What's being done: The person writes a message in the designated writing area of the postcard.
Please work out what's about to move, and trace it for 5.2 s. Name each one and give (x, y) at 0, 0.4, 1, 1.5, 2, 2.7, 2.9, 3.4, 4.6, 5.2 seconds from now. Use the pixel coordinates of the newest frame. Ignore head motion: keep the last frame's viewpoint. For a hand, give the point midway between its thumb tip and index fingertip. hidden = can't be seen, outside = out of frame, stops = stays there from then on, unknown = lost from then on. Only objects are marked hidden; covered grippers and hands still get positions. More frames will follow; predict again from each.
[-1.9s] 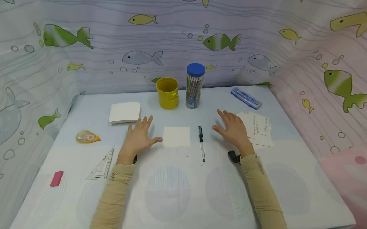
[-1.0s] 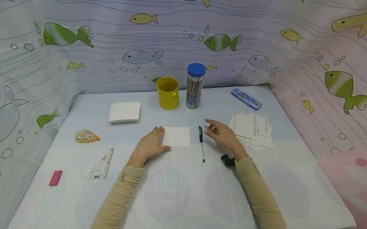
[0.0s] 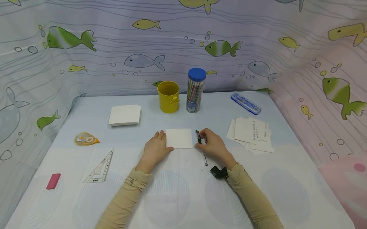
black and clear pen: (202, 148) (203, 146) (201, 141) (198, 139) (191, 142) (191, 141) (191, 140) (192, 139) (193, 137) (195, 137)
pen cap with black clip: (198, 135) (194, 135) (191, 137) (187, 135) (178, 141) (177, 141) (177, 140) (177, 139) (179, 139) (181, 138)
left hand: (165, 142) (164, 141) (164, 140) (169, 138) (175, 139) (177, 141) (176, 139) stops
right hand: (194, 141) (193, 138) (195, 138) (191, 138) (184, 142) (181, 142) (181, 140) (181, 140) (184, 140) (187, 138)

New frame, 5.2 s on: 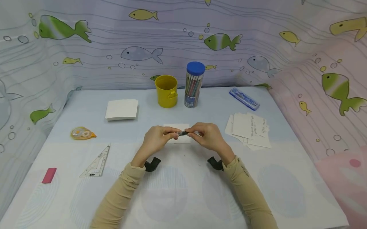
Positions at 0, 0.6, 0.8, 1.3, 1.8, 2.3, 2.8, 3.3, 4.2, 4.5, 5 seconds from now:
black and clear pen: (193, 132) (222, 120) (224, 120) (218, 121) (211, 125) (209, 126) (207, 128) (206, 128) (207, 131) (200, 129) (195, 127)
pen cap with black clip: (178, 134) (137, 114) (134, 114) (142, 121) (146, 127) (145, 132) stops
left hand: (176, 134) (130, 113) (131, 113) (140, 120) (142, 125) (142, 130) (140, 131) (147, 127) (164, 137) stops
right hand: (184, 134) (218, 120) (215, 120) (209, 120) (202, 123) (201, 124) (199, 125) (201, 120) (202, 121) (196, 120) (190, 121)

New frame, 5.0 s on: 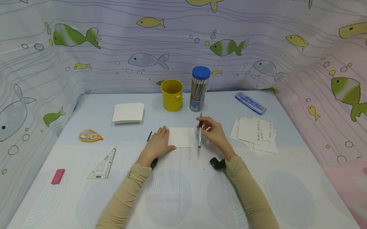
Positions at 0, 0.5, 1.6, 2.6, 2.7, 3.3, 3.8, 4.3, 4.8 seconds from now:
black and clear pen: (200, 131) (202, 127) (191, 120) (187, 123) (186, 123) (185, 123) stops
right hand: (195, 124) (191, 122) (176, 122) (173, 127) stops

